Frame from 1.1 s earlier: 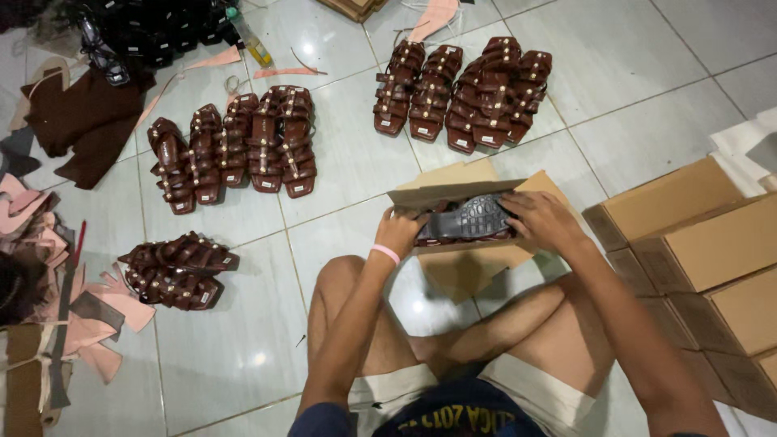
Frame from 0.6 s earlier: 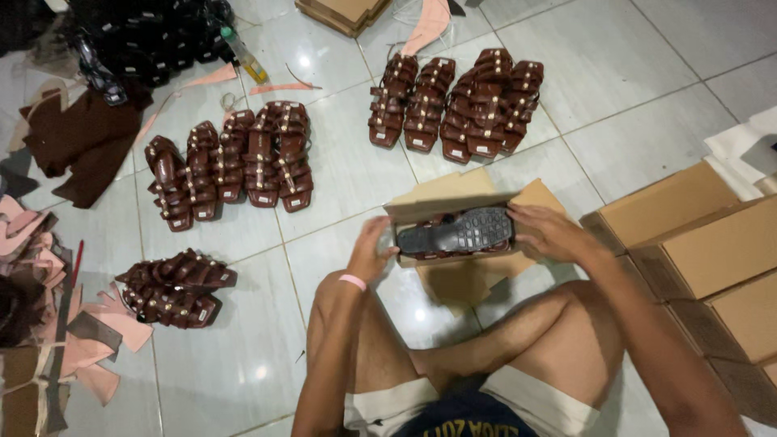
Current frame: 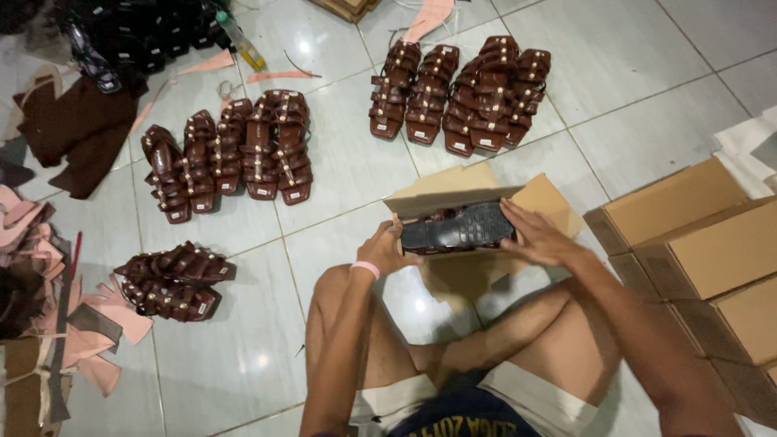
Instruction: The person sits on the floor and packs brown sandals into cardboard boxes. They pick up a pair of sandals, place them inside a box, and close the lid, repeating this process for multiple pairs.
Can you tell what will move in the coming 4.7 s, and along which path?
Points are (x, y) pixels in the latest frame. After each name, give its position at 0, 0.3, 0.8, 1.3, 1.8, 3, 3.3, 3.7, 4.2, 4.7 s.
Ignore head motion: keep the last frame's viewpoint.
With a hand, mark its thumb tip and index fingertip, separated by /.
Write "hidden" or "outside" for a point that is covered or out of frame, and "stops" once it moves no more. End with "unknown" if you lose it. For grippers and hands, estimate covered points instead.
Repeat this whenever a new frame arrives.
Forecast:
pair of brown sandals with black soles: (456, 229) (458, 225) (436, 230) hidden hidden hidden hidden hidden hidden hidden
brown cardboard shoe box: (454, 231) (457, 224) (444, 230) (447, 226) (452, 223) (448, 232) (446, 233) (449, 234) (449, 225) (433, 236)
left hand: (416, 259)/(399, 223) (419, 253)/(396, 222) (414, 256)/(392, 230) (407, 255)/(384, 225) (424, 252)/(427, 243) (425, 269)/(433, 258) (418, 266)/(429, 262) (424, 271)/(435, 258) stops
right hand: (505, 240)/(503, 206) (496, 238)/(496, 209) (411, 212)/(396, 175) (468, 252)/(444, 230) (478, 248)/(452, 230) (491, 268)/(463, 242) (486, 264)/(461, 242) (492, 267)/(462, 242) (488, 256)/(463, 241) (459, 263)/(443, 213)

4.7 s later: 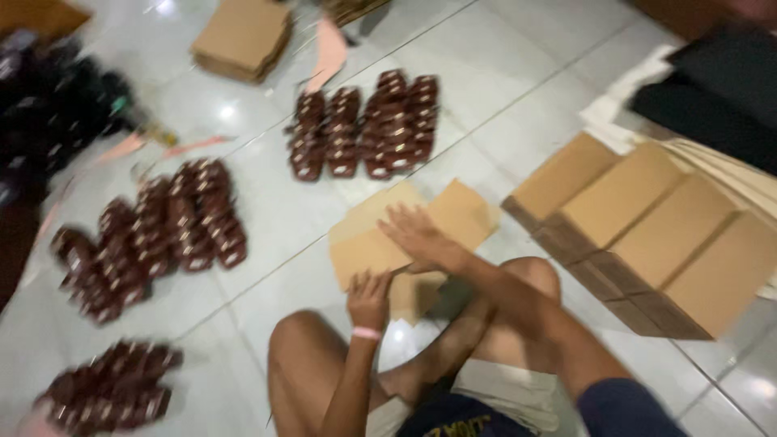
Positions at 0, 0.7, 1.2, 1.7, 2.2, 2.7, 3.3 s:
brown cardboard shoe box: (382, 252) (565, 157) (588, 168) (567, 166) stops
foldable brown cardboard box blank: (454, 223) (454, 223) (454, 223) (444, 234) (416, 256) (398, 274) (406, 264)
left hand: (382, 283)/(386, 269) (554, 163)/(546, 139) (585, 153)/(583, 139) (473, 229)/(477, 205) (402, 310)/(418, 294) (378, 294)/(335, 265) (375, 273)/(374, 255)
right hand: (410, 271)/(384, 229) outside (751, 298)/outside (730, 301)/(768, 301) (443, 310)/(438, 297) (425, 271)/(432, 261) (442, 242)/(445, 225)

